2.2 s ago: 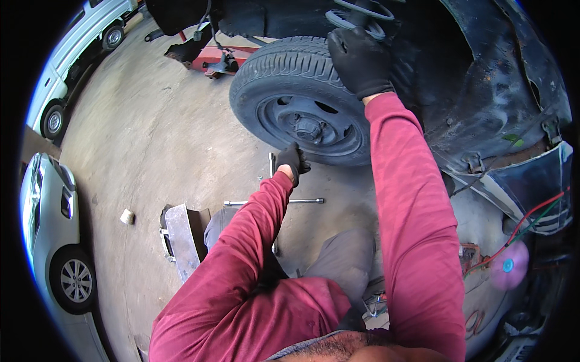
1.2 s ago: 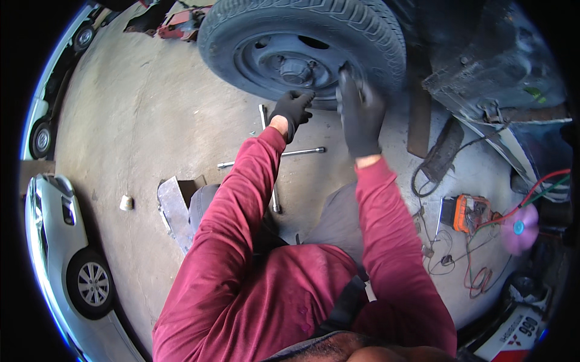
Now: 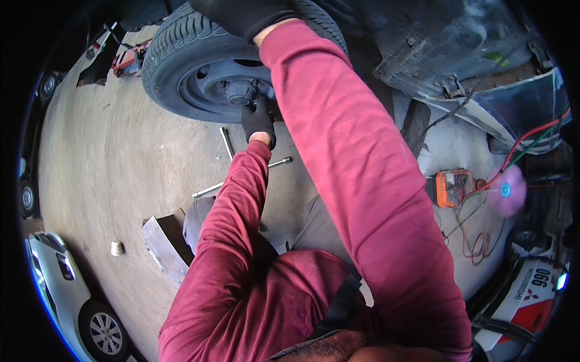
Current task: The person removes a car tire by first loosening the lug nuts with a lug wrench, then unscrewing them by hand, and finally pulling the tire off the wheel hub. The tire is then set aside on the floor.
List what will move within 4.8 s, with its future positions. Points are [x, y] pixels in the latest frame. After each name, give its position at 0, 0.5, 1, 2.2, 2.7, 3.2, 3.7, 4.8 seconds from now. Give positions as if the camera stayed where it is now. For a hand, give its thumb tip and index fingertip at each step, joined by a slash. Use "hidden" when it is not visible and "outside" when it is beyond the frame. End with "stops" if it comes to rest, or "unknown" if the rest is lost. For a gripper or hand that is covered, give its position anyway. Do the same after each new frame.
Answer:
left hand: [263, 97]/[263, 102] [263, 96]/[262, 102] [264, 97]/[263, 103] [264, 97]/[264, 104] [264, 96]/[264, 104] [264, 96]/[264, 105] [266, 101]/[270, 108] [248, 183]/[249, 187]

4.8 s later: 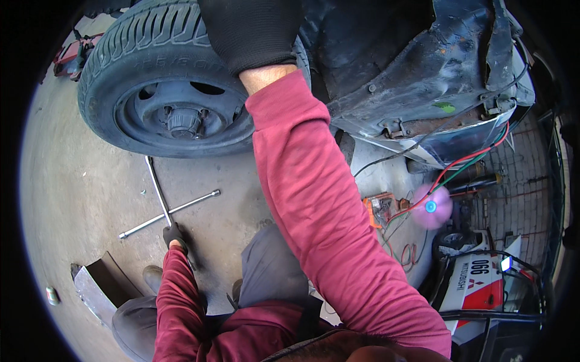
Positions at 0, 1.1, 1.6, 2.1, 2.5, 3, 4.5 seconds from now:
cross-shaped lug wrench: [168, 214] [125, 279] [162, 272] [207, 255] [206, 251] [205, 236] [196, 237]
left hand: [174, 220]/[174, 224] [116, 287]/[105, 254] [146, 254]/[158, 245] [201, 234]/[207, 238] [199, 231]/[205, 235] [198, 219]/[195, 218] [198, 233]/[188, 221]

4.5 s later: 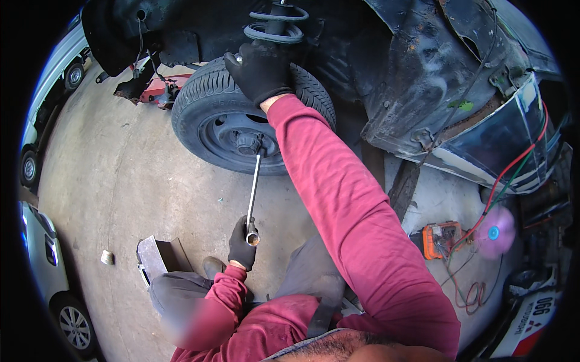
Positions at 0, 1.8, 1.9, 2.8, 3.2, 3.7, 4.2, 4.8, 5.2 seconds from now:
cross-shaped lug wrench: [248, 226] [245, 231] [245, 231] [246, 225] [247, 224] [245, 225] [246, 228] [230, 228] [239, 228]
left hand: [254, 229]/[249, 220] [252, 228]/[248, 225] [252, 228]/[249, 226] [243, 216]/[254, 235] [244, 222]/[252, 232] [260, 227]/[250, 224] [245, 221]/[252, 227] [228, 224]/[235, 230] [241, 225]/[241, 232]

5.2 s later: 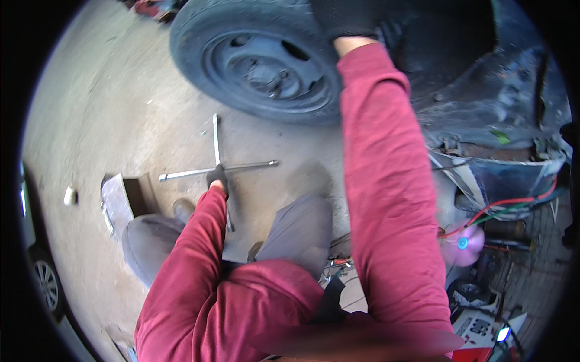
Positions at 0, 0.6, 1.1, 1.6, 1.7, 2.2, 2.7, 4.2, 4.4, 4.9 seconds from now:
cross-shaped lug wrench: [219, 169] [233, 149] stops
handful of lug nuts: hidden outside outside outside outside outside outside [264, 119] stops
left hand: [220, 164]/[219, 172] [278, 96]/[273, 100] [276, 92]/[277, 102] [279, 92]/[277, 104] [278, 93]/[276, 103] [244, 96]/[258, 100] [254, 95]/[265, 101] [258, 112]/[254, 116] [256, 120]/[261, 113] [260, 113]/[255, 114]
right hand: outside outside outside outside outside outside outside [284, 101]/[265, 106] [284, 105]/[270, 106] [286, 101]/[270, 105]

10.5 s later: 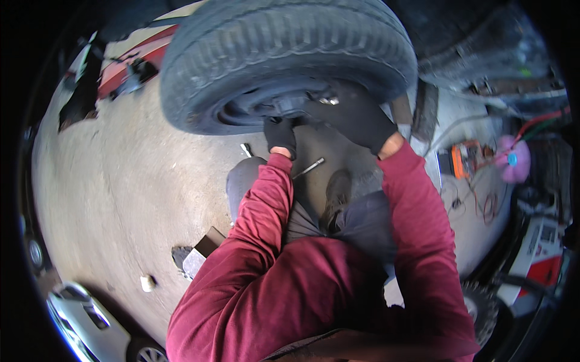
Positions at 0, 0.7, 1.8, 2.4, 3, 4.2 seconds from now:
car wheel with tire: [288, 68] [271, 87] [209, 177] [213, 176] [237, 174] [237, 176]
handful of lug nuts: [330, 100] [323, 125] [230, 239] [231, 184] [234, 146] hidden
left hand: [290, 118]/[287, 116] [289, 140]/[289, 135] [237, 214]/[241, 206] [233, 197]/[238, 189] [167, 175]/[172, 165] [236, 248]/[236, 244]
right hand: [309, 112]/[315, 92] [319, 133]/[308, 124] [225, 247]/[221, 227] [190, 190]/[187, 172] [227, 156]/[233, 157] [314, 207]/[316, 206]

